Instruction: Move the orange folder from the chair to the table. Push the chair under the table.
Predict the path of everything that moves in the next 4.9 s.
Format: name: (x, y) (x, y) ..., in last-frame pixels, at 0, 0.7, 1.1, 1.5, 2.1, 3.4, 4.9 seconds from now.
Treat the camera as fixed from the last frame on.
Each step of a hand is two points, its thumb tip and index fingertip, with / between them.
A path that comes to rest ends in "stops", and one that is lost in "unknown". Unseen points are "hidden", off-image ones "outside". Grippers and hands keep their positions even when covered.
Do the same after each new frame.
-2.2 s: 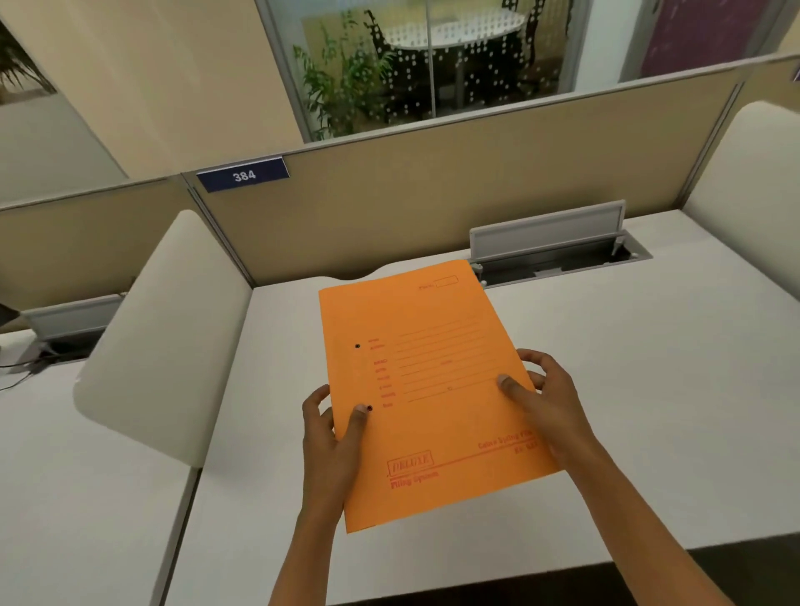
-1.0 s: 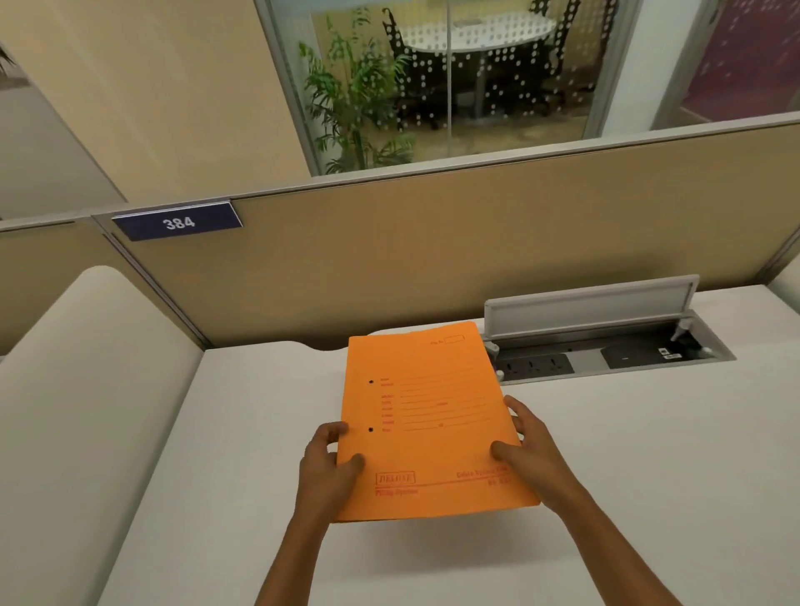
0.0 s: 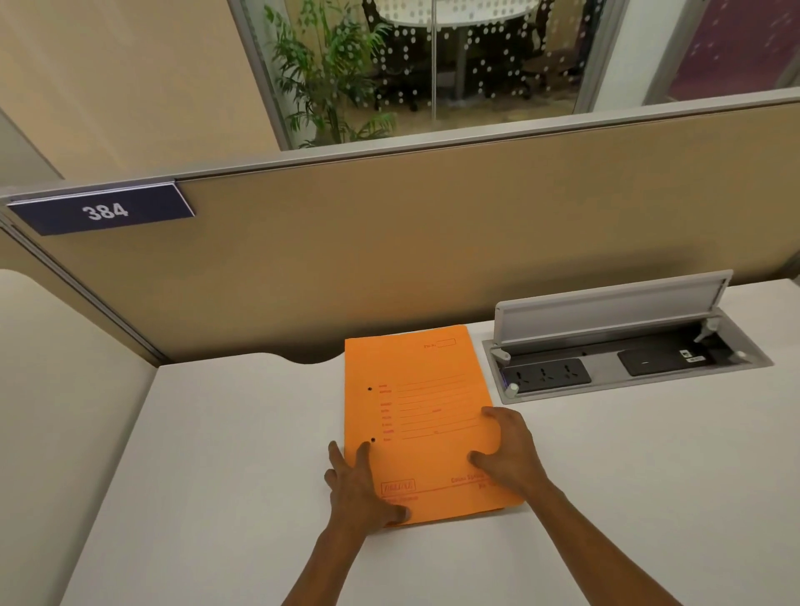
orange folder: (424, 421) (419, 414) (421, 412) (427, 418) outside stops
left hand: (412, 509)/(362, 440) (421, 510)/(372, 435) (425, 506)/(372, 432) (423, 500)/(378, 439) outside/(461, 561) unknown
right hand: (466, 456)/(486, 410) (446, 488)/(461, 427) (447, 484)/(461, 430) (453, 476)/(462, 423) outside/(559, 525) unknown

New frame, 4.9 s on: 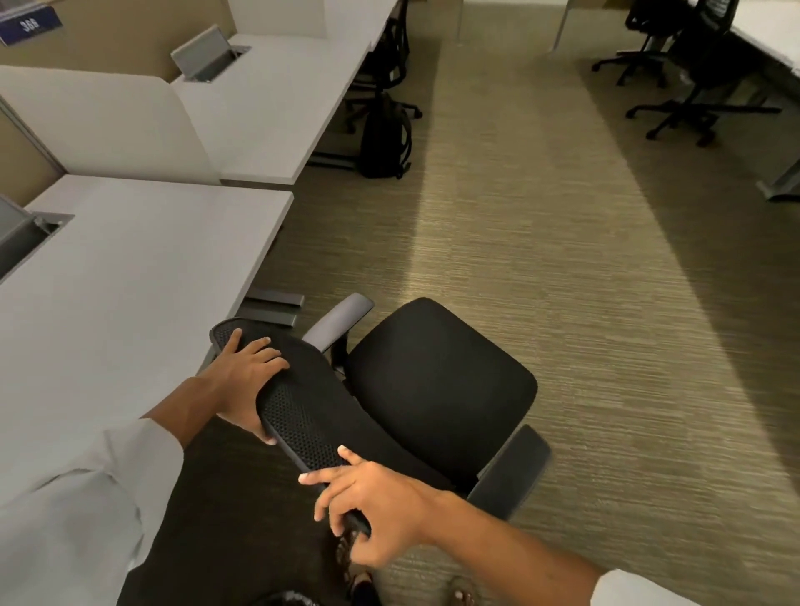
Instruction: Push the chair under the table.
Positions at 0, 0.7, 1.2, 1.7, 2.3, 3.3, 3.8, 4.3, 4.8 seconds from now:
black office chair: (400, 406) (441, 437) (463, 456) (524, 446) (554, 407) (627, 360) (627, 351) (585, 349) (508, 372)
left hand: (278, 440)/(295, 368) (383, 527)/(375, 445) (469, 555)/(417, 490) (565, 543)/(488, 488) (624, 482)/(536, 453) (710, 379)/(658, 420) (691, 366)/(635, 413) (639, 350)/(600, 404) (544, 389)/(495, 443)
right hand: (360, 536)/(351, 530) (456, 542)/(448, 468) (509, 514)/(506, 476) (587, 475)/(563, 453) (620, 424)/(591, 406) (669, 346)/(633, 339) (652, 336)/(615, 328) (598, 327)/(560, 322) (523, 353)/(486, 345)

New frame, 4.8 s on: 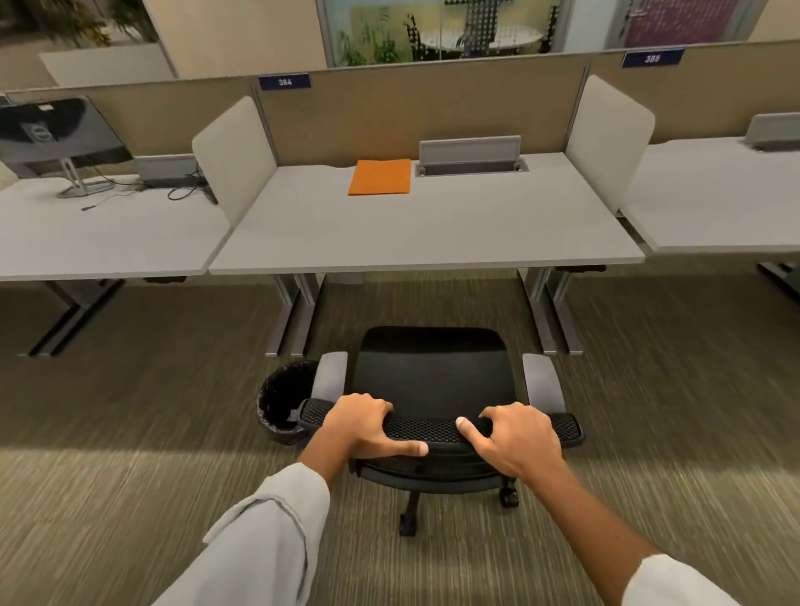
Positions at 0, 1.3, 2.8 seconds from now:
black office chair: (435, 402) (416, 281) (404, 252)
left hand: (428, 447)/(387, 425) (401, 281)/(379, 259) (399, 236)/(377, 215)
right hand: (458, 417)/(482, 412) (428, 272)/(455, 267) (423, 233)/(442, 214)

